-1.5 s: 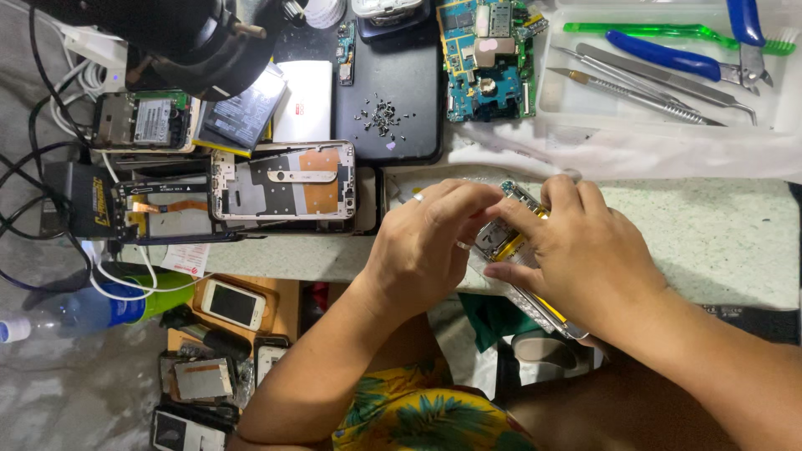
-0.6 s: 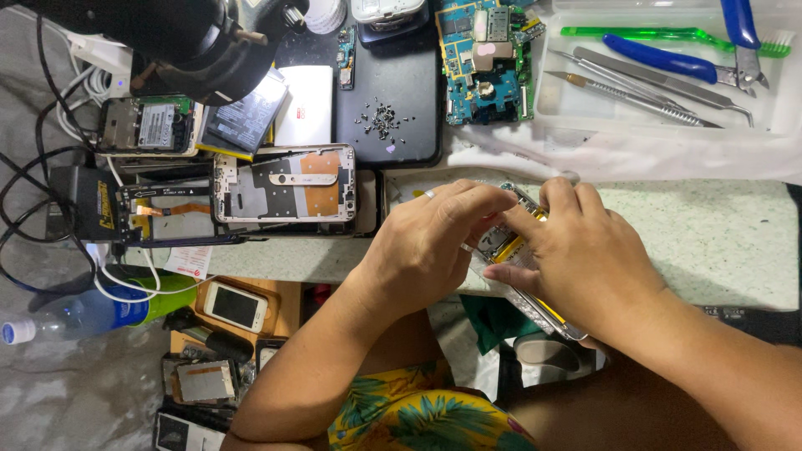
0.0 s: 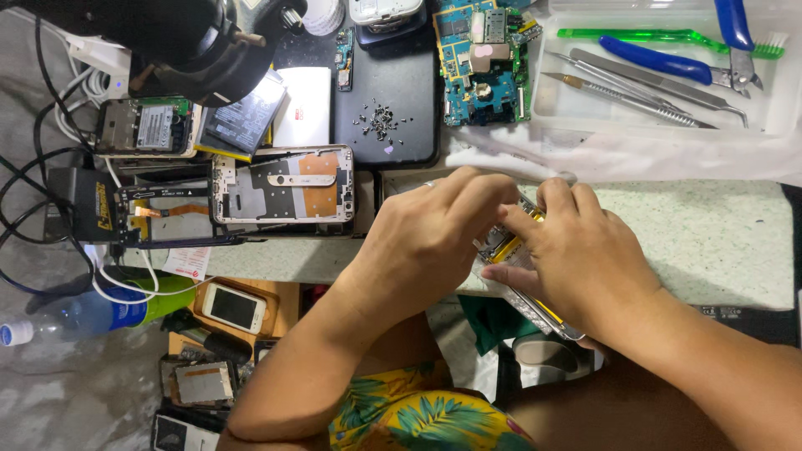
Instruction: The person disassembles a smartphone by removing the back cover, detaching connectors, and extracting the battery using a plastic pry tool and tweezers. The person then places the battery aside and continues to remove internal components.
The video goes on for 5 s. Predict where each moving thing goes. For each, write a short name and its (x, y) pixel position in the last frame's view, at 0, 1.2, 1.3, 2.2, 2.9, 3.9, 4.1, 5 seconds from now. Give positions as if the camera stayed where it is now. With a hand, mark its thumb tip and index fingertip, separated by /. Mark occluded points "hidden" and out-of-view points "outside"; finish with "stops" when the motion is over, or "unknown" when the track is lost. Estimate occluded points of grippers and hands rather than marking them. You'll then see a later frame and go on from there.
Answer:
opened smartphone with yellow-edged battery: (533, 263) (544, 276) (541, 274) (547, 278) (543, 275) (532, 279) (530, 282) (539, 265)
red-capped precision screwdriver: (484, 243) hidden hidden hidden (478, 239) hidden hidden (436, 242)
left hand: (497, 214)/(504, 191) (501, 202)/(501, 186) (496, 222)/(517, 189) (500, 211)/(511, 185) (500, 206)/(484, 197) (451, 274)/(455, 263) (448, 280)/(453, 271) (425, 253)/(416, 244)
right hand: (487, 277)/(503, 208) (501, 277)/(536, 207) (494, 264)/(527, 222) (516, 226)/(507, 198) (506, 223)/(500, 199) (501, 220)/(490, 212) (504, 223)/(489, 211) (410, 118)/(432, 112)

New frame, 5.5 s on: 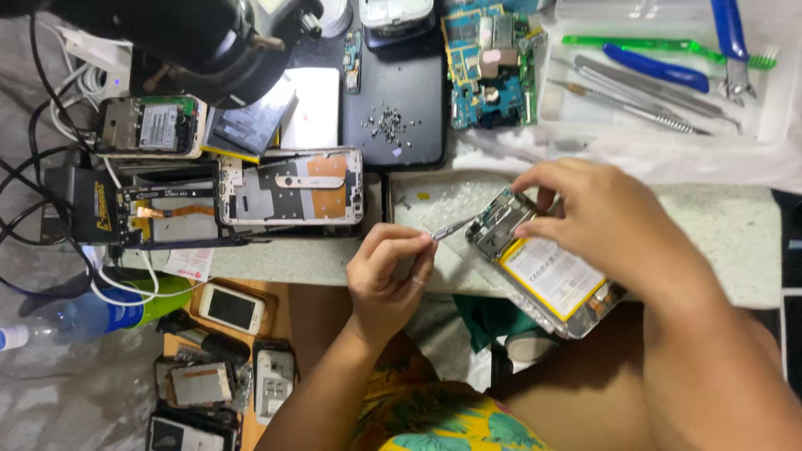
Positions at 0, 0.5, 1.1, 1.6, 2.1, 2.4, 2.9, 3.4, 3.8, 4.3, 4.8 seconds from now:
opened smartphone with yellow-edged battery: (545, 263) (547, 265) (528, 260) (543, 249) (552, 241) (561, 233) (554, 230) (556, 231) (566, 228) (578, 225) (578, 225)
red-capped precision screwdriver: (439, 236) (447, 235) (457, 188) (606, 121) (588, 120) stops
metal craft knife: (630, 108) (630, 108) (630, 108) (630, 108) (529, 133) (451, 153) (447, 294) (453, 292) (457, 290) (477, 294) (473, 296)
bubble wrap sheet: (495, 254) (495, 254) (481, 256) (475, 245) (475, 236) (483, 231) (475, 226) (479, 227) (492, 239) (503, 241) (499, 247)
left hand: (433, 245)/(426, 239) (433, 250)/(435, 240) (432, 207)/(436, 195) (584, 100)/(596, 95) (638, 56)/(622, 60) (468, 147)/(471, 128) (455, 298)/(463, 274) (459, 300)/(465, 280) (459, 303)/(463, 287) (477, 303)/(477, 296) (478, 292)/(475, 290)
right hand: (517, 233)/(522, 191) (519, 234)/(514, 190) (489, 286)/(509, 202) (495, 284)/(490, 208) (514, 285)/(484, 203) (510, 278)/(498, 183) (508, 273)/(500, 183) (510, 272)/(502, 183) (529, 269)/(497, 188) (545, 266)/(504, 197) (544, 272)/(503, 198)

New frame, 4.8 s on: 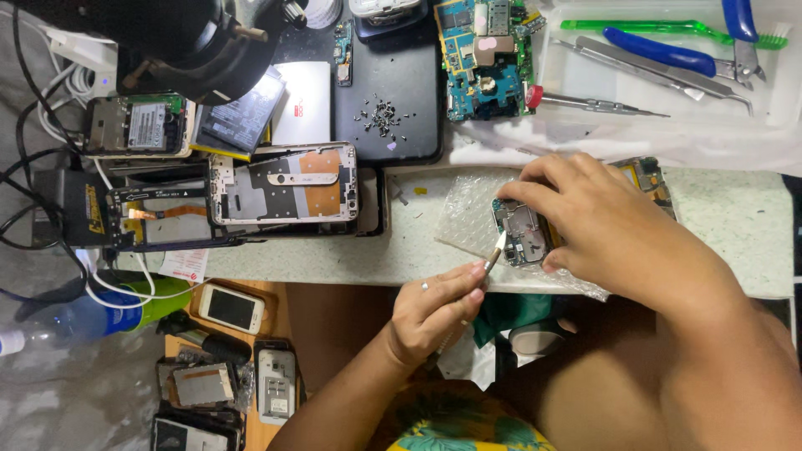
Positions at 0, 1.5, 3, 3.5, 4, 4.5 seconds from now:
opened smartphone with yellow-edged battery: (581, 215) (569, 240) (565, 239) (558, 233) stops
metal craft knife: (474, 291) (448, 289) (442, 291) (428, 273) (427, 282) (444, 308)
left hand: (480, 286)/(476, 284) (471, 269)/(452, 275) (466, 272)/(448, 273) (448, 260)/(436, 256) (450, 269)/(437, 265) (467, 289)/(459, 288)
right hand: (547, 264)/(503, 190) (524, 210)/(511, 208) (403, 99)/(400, 102) (522, 284)/(520, 186) (524, 258)/(528, 169) (522, 257)/(533, 163)

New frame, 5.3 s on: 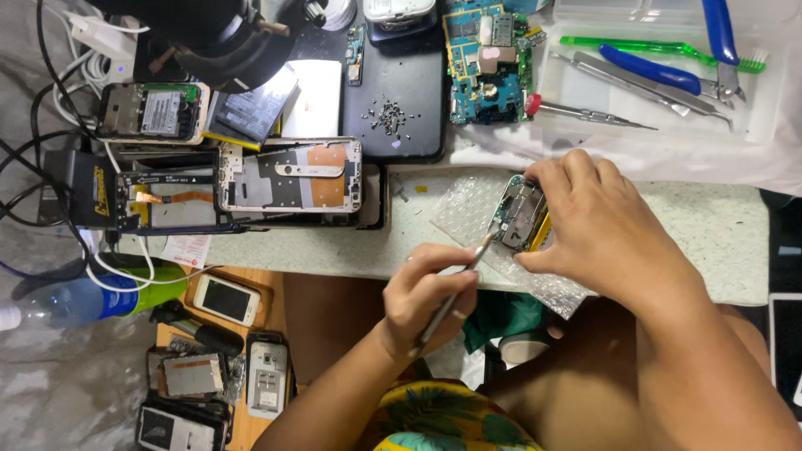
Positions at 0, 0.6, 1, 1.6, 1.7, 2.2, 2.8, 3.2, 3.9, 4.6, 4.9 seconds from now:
metal craft knife: (451, 294) (440, 251) (447, 262) (434, 252) (435, 232) (522, 174) (629, 103) stops
left hand: (474, 277)/(465, 276) (472, 235)/(459, 232) (480, 239)/(464, 237) (468, 224)/(456, 223) (458, 215)/(456, 206) (668, 62)/(669, 50) (501, 199)/(486, 199) (499, 189)/(481, 196) (484, 195)/(477, 200) (487, 199)/(480, 204) (487, 200)/(481, 206)
right hand: (525, 256)/(536, 170) (522, 255)/(534, 172) (523, 255)/(535, 173) (520, 254)/(535, 169) (521, 255)/(534, 167) (518, 255)/(541, 186) (517, 253)/(535, 171) (513, 255)/(531, 176) (505, 256)/(529, 167) (506, 233)/(526, 172) (518, 180)/(516, 182)

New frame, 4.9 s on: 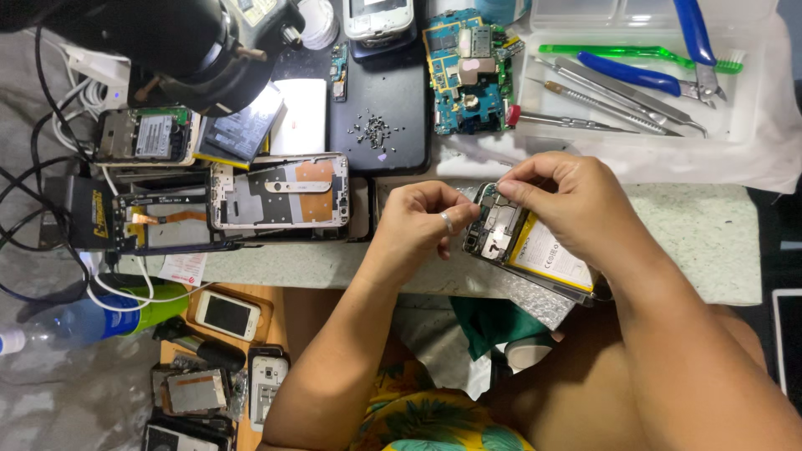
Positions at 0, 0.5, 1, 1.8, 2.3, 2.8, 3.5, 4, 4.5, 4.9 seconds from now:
blue-handled flush cutters: (674, 68) (674, 68) (674, 68) (674, 68) (674, 68) (674, 68) (766, 14) (436, 213) (423, 252) (439, 263)
left hand: (474, 208)/(469, 214) (476, 208)/(471, 213) (479, 208)/(465, 208) (473, 204)/(462, 202) (505, 161)/(506, 154) (654, 65)/(642, 60) (692, 28)/(722, 1) (455, 241)/(433, 233) (434, 276)/(417, 258) (451, 284)/(434, 273)
right hand: (503, 187)/(502, 189) (504, 187)/(502, 190) (490, 250)/(493, 176) (484, 257)/(492, 175) (501, 213)/(508, 199) (519, 204)/(515, 198) (508, 194)/(512, 182) (485, 258)/(500, 178) (501, 233)/(493, 193) (486, 245)/(474, 221)

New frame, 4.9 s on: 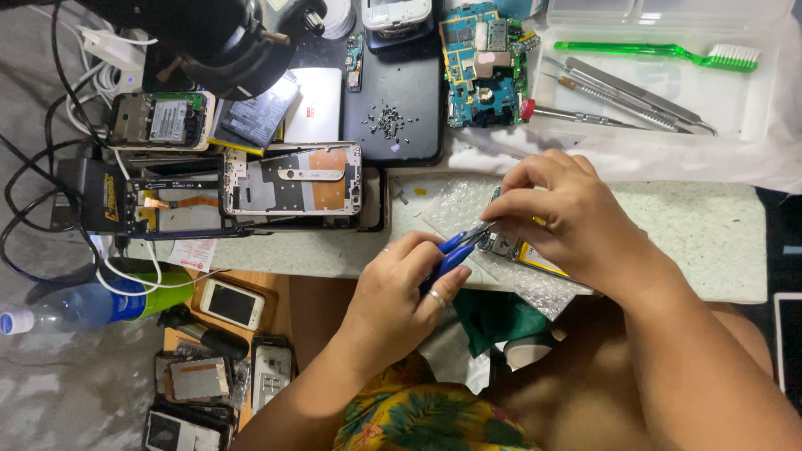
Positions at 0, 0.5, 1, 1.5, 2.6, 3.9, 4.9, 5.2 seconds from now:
blue-handled flush cutters: (451, 252) (475, 214) (447, 206) (442, 237) (463, 229) (377, 244) (429, 226) (449, 237)
left hand: (463, 273)/(445, 262) (490, 260)/(453, 235) (436, 256)/(443, 211) (441, 277)/(442, 235) (443, 253)/(451, 206) (399, 249)/(387, 244) (447, 253)/(432, 235) (457, 274)/(448, 254)
right hand: (499, 236)/(488, 211) (515, 190)/(515, 191) (526, 176)/(516, 164) (499, 201)/(492, 196) (505, 200)/(496, 196) (497, 169)/(505, 161) (512, 192)/(519, 180) (509, 186)/(515, 186)

